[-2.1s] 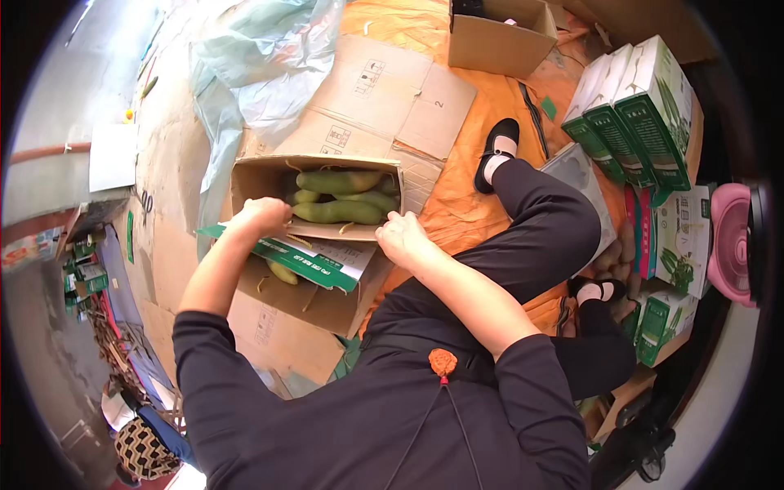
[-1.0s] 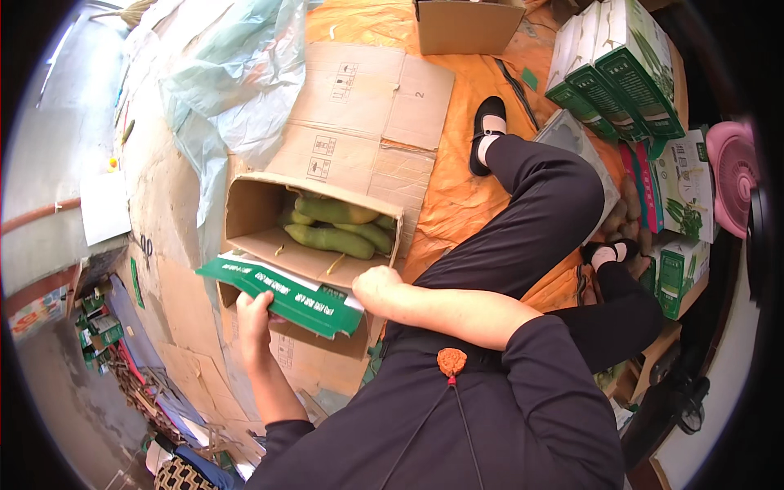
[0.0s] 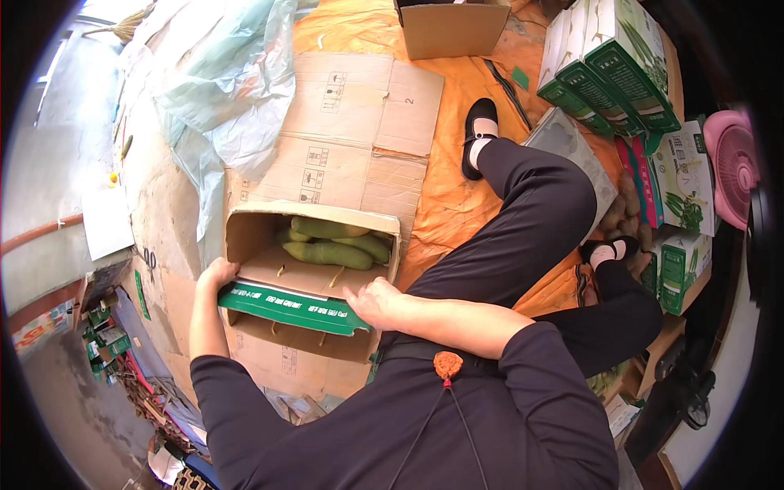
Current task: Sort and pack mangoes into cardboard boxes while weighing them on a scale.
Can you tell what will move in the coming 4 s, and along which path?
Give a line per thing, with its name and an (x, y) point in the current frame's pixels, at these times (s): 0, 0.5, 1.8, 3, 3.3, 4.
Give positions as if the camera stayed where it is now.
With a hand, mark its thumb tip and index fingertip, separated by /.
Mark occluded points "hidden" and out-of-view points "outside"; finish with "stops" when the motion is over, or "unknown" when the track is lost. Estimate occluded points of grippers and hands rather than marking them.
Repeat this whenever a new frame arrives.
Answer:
green-and-white cardboard box of green produce: (311, 255) (301, 274) (362, 288) stops
left hand: (235, 272)/(232, 273) (241, 304)/(236, 311) (273, 161)/(273, 146) (571, 173)/(570, 169) stops
right hand: (368, 312)/(348, 288) (363, 312)/(348, 296) (588, 158)/(581, 133) (661, 305)/(659, 311) (678, 301)/(671, 319) (659, 315)/(656, 313)

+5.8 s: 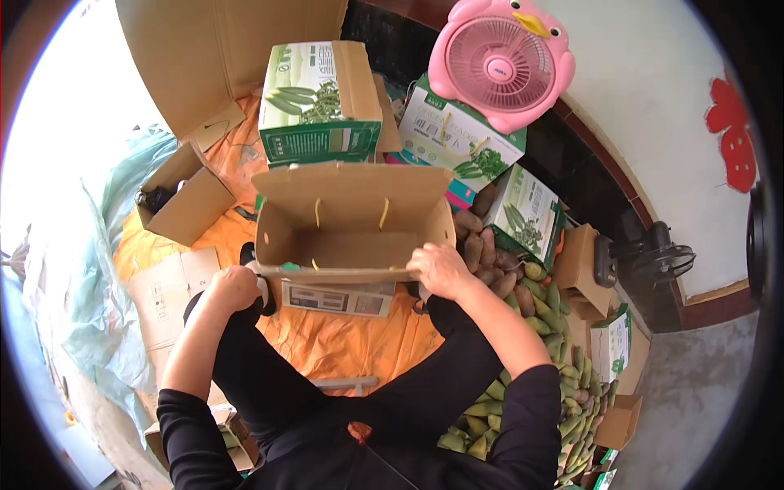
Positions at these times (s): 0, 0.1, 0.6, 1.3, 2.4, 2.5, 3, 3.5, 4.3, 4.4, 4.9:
green-and-white cardboard box with yellow handles: (353, 230) (348, 223) (376, 237) (432, 265) (395, 244) (389, 244) (374, 245) (389, 246) (421, 247) (412, 243) (409, 229)
long green radish: hidden hidden hidden (499, 409) (491, 410) (480, 411) (526, 262) (351, 258) (375, 274) stops
left hand: (256, 292)/(248, 290) (263, 292)/(252, 292) (280, 286)/(291, 261) (307, 276)/(322, 251) (313, 282)/(315, 278) (312, 281)/(315, 279) (314, 284)/(315, 280) (313, 283)/(313, 277) (316, 282)/(318, 276) (307, 282)/(308, 278) (307, 286)/(312, 281)
right hand: (417, 273)/(416, 274) (401, 271)/(397, 267) (405, 278)/(401, 261) (458, 408)/(460, 403) (472, 430)/(481, 416) (485, 415)/(497, 403) (555, 292)/(578, 269) (369, 246)/(384, 237) (503, 351)/(506, 354) (498, 351)/(505, 351) (493, 341)/(509, 342)

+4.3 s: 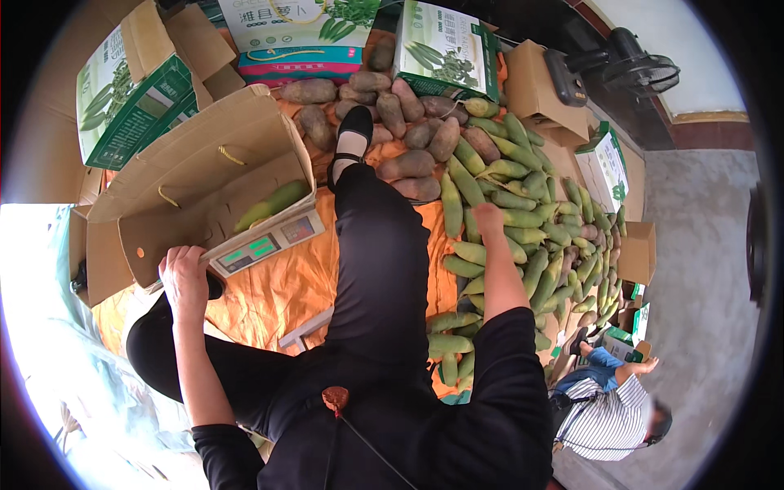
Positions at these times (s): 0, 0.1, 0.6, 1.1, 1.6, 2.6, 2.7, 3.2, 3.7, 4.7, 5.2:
green-and-white cardboard box with yellow handles: (206, 190) (196, 197) (198, 202) (203, 200) (204, 201) (200, 204) (199, 199) (199, 194) (199, 197) (205, 206) (204, 205)
long green radish: (466, 181) (466, 181) (454, 181) (457, 181) (475, 177) (239, 194) (245, 197) (245, 187) stops
long green radish: (451, 205) (451, 205) (451, 205) (451, 205) (451, 205) (451, 205) (451, 205) (451, 205) (451, 205) (441, 215) (460, 219)
left hand: (202, 261)/(201, 255) (195, 268)/(193, 263) (194, 274)/(196, 266) (197, 273)/(197, 263) (202, 270)/(201, 262) (199, 266)/(202, 266) (199, 263)/(202, 264) (200, 268)/(199, 263) stops
right hand: (470, 210)/(475, 211) (464, 210)/(474, 207) (456, 199)/(476, 193) (461, 196)/(475, 196) (504, 203)/(502, 198) (238, 196)/(248, 169) (245, 197)/(252, 171) (331, 105)/(327, 81) (457, 239)/(459, 240) (433, 179)/(440, 183) (476, 208)/(471, 210)

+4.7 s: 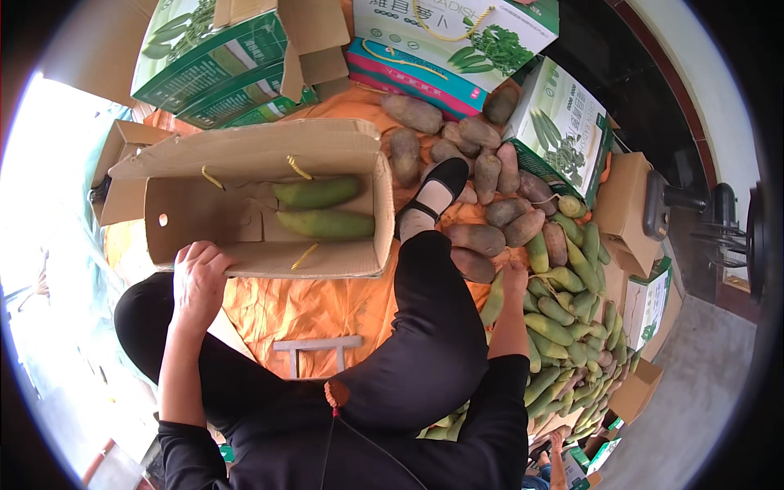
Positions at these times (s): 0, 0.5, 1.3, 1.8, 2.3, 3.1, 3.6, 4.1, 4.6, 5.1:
green-and-white cardboard box with yellow handles: (263, 202) (262, 202) (257, 196) (259, 196) (263, 190) (263, 192) (264, 193) (267, 195) (264, 191) (266, 186)
long green radish: (494, 300) (508, 321) (216, 310) (231, 241) (264, 242) stops
long green radish: (500, 354) (500, 354) (500, 354) (500, 354) (500, 354) (500, 354) (502, 359) (527, 352) (529, 296) (255, 203)
left hand: (223, 272)/(229, 263) (229, 269)/(234, 264) (238, 267)/(241, 266) (237, 268)/(239, 270) (233, 262)/(232, 257) (226, 266)/(228, 260) (231, 270)/(235, 264) (236, 269)/(238, 264) stops
right hand: (504, 260)/(508, 266) (529, 314)/(524, 311) (336, 247)/(321, 220) (258, 246)/(257, 238) (461, 241)/(453, 212) (482, 352)/(491, 340) (489, 344)/(490, 335) (530, 349)/(547, 342) (597, 330)/(644, 288) (275, 187)/(290, 178)

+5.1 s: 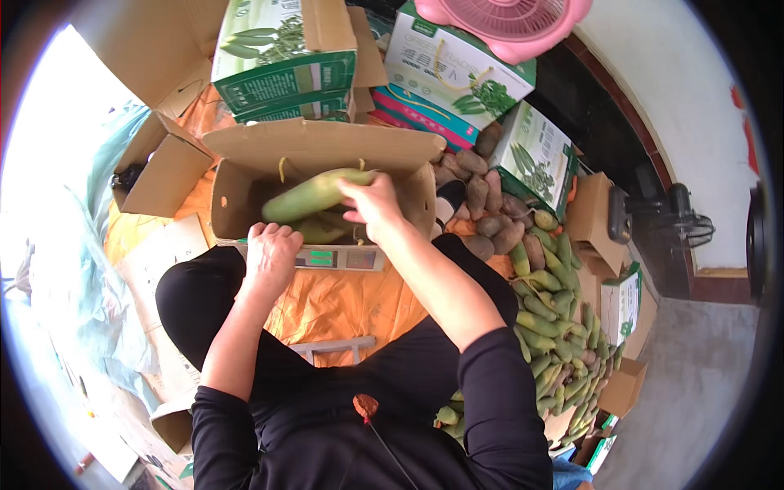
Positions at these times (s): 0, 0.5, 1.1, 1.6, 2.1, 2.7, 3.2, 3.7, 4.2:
green-and-white cardboard box with yellow handles: (323, 184) (322, 187) (296, 185) (305, 189) (326, 182) (318, 187) (318, 188) (319, 193) (324, 186)
long green radish: (540, 358) (540, 358) (540, 358) (540, 358) (539, 370) (545, 317) (454, 203) (294, 218) (295, 209)
left hand: (291, 249)/(293, 250) (289, 245)/(289, 241) (262, 245)/(263, 239) (269, 240)/(270, 233) (290, 245)/(291, 240) (289, 250)/(289, 245) (292, 247)/(290, 246) (291, 249)/(291, 247) (285, 241)/(284, 236)
right hand: (337, 182)/(344, 180) (516, 206)/(512, 193) (421, 354)/(423, 353) (493, 384)/(494, 388) (512, 395)/(511, 393) (567, 336)/(562, 343) (522, 216)/(519, 224) (344, 205)/(345, 198) (516, 272)/(514, 264)

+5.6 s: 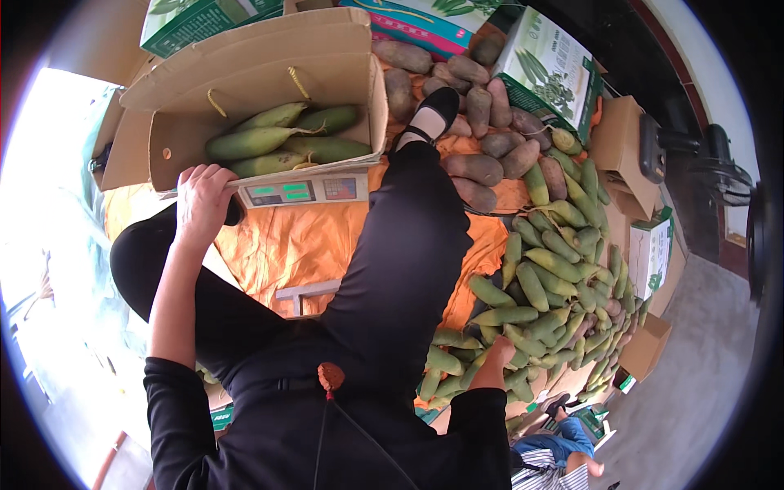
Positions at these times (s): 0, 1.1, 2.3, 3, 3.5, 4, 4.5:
green-and-white cardboard box with yellow handles: (260, 108) (260, 113) (251, 117) (254, 117) (279, 105) (252, 115) (256, 120)
plump yellow-green radish: (524, 341) (544, 231) (325, 124) stops
left hand: (229, 186)/(230, 181) (239, 184)/(237, 184) (240, 187)/(232, 170) (228, 178)/(220, 168) (223, 171)/(221, 161) (196, 175)/(197, 165) (203, 178)/(202, 168)
right hand: (499, 339)/(497, 342) (591, 245)/(588, 253) (514, 144)/(510, 134) (468, 305)/(466, 303) (471, 324)/(470, 323) (467, 321)/(470, 318) (497, 306)/(492, 314)

